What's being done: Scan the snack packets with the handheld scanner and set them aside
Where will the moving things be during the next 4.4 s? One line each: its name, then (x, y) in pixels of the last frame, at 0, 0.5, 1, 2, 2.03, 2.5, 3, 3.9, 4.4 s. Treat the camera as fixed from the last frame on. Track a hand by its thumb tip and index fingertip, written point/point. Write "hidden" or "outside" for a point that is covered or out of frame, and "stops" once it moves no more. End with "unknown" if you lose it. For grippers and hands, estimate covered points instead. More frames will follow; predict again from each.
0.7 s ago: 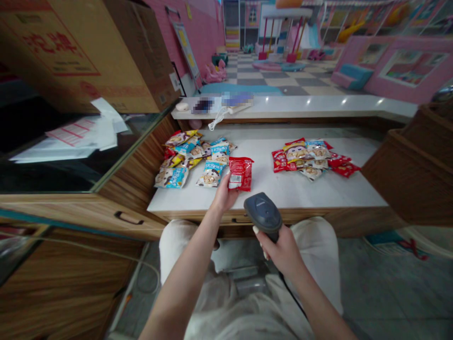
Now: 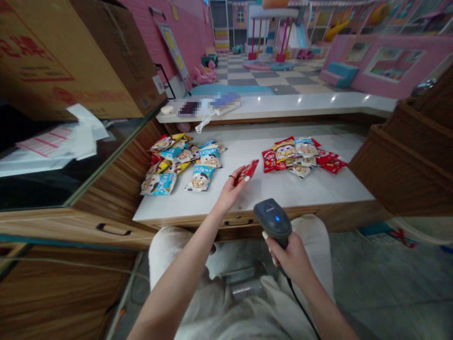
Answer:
gray handheld barcode scanner: (273, 220) (292, 220) (284, 221) (267, 220) (266, 220) (252, 216) (250, 216) (285, 219) (294, 218)
red snack packet: (249, 171) (299, 175) (294, 172) stops
blue and white snack packet: (200, 178) (200, 178) (200, 178) (226, 179) (227, 180) (229, 182) (246, 173) (283, 152) (300, 151)
left hand: (248, 179)/(246, 170) (290, 183)/(299, 171) (273, 185)/(274, 169) (221, 175)/(228, 173) (222, 176)/(229, 174) (226, 177)/(233, 174) unknown
right hand: (263, 236)/(270, 245) (281, 235)/(287, 247) (271, 236)/(278, 247) (257, 237)/(262, 246) (257, 237)/(261, 245) (245, 233)/(250, 239) (243, 232)/(246, 238) (275, 234)/(280, 243) (284, 234)/(289, 244)

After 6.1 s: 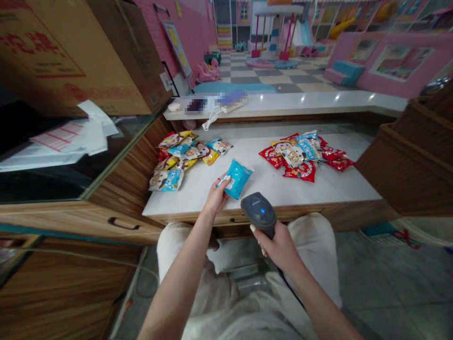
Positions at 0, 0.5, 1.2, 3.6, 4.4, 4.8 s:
gray handheld barcode scanner: (259, 212) (255, 210) hidden (265, 214) (259, 209) (272, 214)
blue and white snack packet: (237, 178) (237, 178) (238, 179) (288, 144) stops
blue and white snack packet: (219, 145) (219, 145) (219, 145) (236, 176) (237, 178) (238, 173)

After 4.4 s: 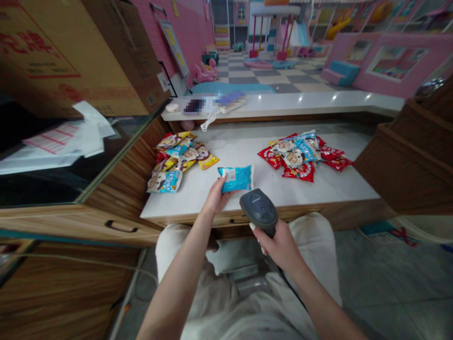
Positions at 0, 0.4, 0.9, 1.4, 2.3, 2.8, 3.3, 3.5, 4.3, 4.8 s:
gray handheld barcode scanner: (259, 210) (272, 214) (295, 214) (281, 218) (269, 219) (267, 216) (259, 216) (258, 215) (272, 215) (288, 213)
blue and white snack packet: (236, 178) (238, 174) (290, 159) (273, 165) stops
blue and white snack packet: (165, 181) (165, 181) (165, 181) (165, 181) (185, 183) (225, 179) (229, 179) (230, 179) (231, 176) (269, 150)
left hand: (228, 177)/(231, 175) (232, 170)/(233, 170) (287, 170)/(276, 154) (230, 178)/(220, 160) (190, 185)/(184, 175) (220, 177)/(222, 177) (227, 179)/(224, 178) (227, 179)/(224, 178) (225, 174)/(224, 174) (273, 156)/(269, 143)
right hand: (253, 228)/(260, 236) (263, 230)/(270, 239) (284, 231)/(291, 241) (269, 233)/(278, 247) (258, 235)/(270, 251) (259, 232)/(265, 242) (251, 231)/(259, 239) (251, 231)/(258, 240) (263, 229)/(267, 236) (277, 227)/(282, 237)

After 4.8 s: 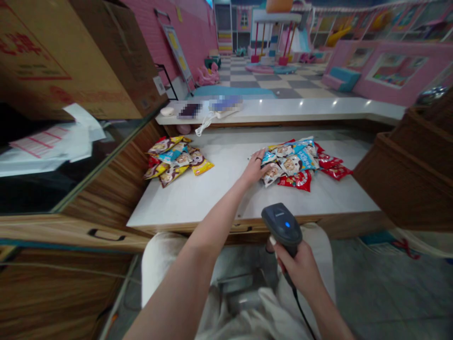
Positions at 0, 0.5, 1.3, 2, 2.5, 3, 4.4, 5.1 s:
gray handheld barcode scanner: (282, 226) (266, 227) (261, 232) (250, 231) (242, 227) (243, 229) (269, 230) (264, 229)
yellow snack packet: (176, 141) (174, 141) (171, 140) (219, 183) (222, 184) (221, 185) (258, 155) (258, 155)
blue and white snack packet: (171, 155) (171, 155) (171, 155) (171, 155) (171, 155) (171, 155) (176, 149) (207, 166)
left hand: (270, 163)/(265, 149) (202, 151)/(192, 134) (171, 147)/(169, 143) (218, 183)/(217, 183) (215, 181)/(218, 184) (214, 179)/(218, 183) (189, 155)/(180, 141) (198, 165)/(203, 164)
right hand: (270, 242)/(276, 253) (254, 244)/(261, 255) (248, 248)/(258, 262) (241, 248)/(245, 254) (234, 246)/(242, 255) (237, 247)/(244, 257) (257, 247)/(265, 258) (253, 247)/(262, 258)

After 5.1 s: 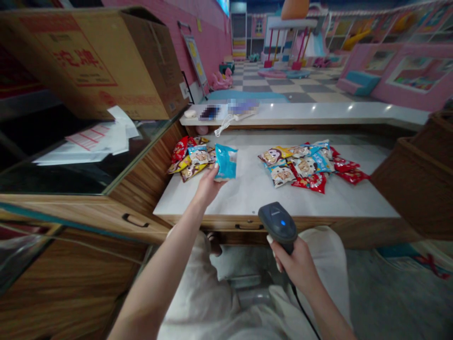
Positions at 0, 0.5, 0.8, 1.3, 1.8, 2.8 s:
gray handheld barcode scanner: (278, 224) (271, 222) (276, 217) (278, 217) (288, 222) (287, 225)
blue and white snack packet: (226, 162) (243, 179) (245, 180) (245, 181) (255, 173) (290, 149)
left hand: (218, 161)/(221, 162) (236, 177)/(238, 179) (236, 179)/(240, 180) (237, 180)/(241, 180) (245, 171)/(247, 174) (234, 168)/(231, 153)
right hand: (267, 240)/(275, 251) (261, 237)/(267, 247) (265, 233)/(271, 242) (266, 232)/(274, 244) (278, 236)/(284, 249) (274, 240)/(281, 252)

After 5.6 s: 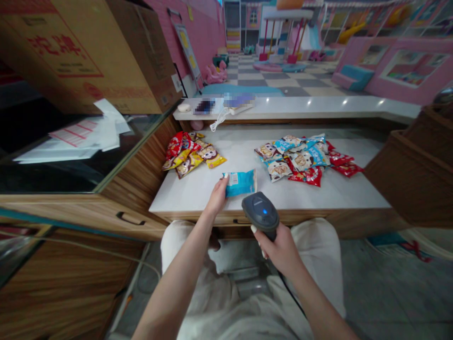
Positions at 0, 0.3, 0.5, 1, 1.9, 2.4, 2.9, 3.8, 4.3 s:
gray handheld barcode scanner: (261, 213) (260, 213) (260, 213) (257, 213) (266, 217) (294, 216) (295, 213) (280, 217) (276, 220)
blue and white snack packet: (240, 182) (240, 183) (239, 183) (240, 186) (240, 182) (280, 146) (283, 148) (283, 155) (283, 155)
yellow snack packet: (212, 156) (212, 156) (212, 156) (212, 156) (212, 156) (212, 156) (212, 156) (221, 161) (231, 178)
left hand: (230, 172)/(232, 178) (232, 174)/(234, 176) (235, 177)/(235, 178) (233, 178)/(230, 185) (232, 173)/(231, 182) (286, 167)/(286, 148) (293, 169)/(291, 147) (226, 165)/(221, 157) (236, 185)/(234, 173)
right hand: (253, 229)/(258, 237) (253, 229)/(258, 238) (253, 230)/(258, 237) (250, 229)/(254, 235) (259, 233)/(265, 241) (283, 230)/(288, 241) (282, 227)/(288, 239) (269, 233)/(278, 245) (265, 236)/(268, 244)

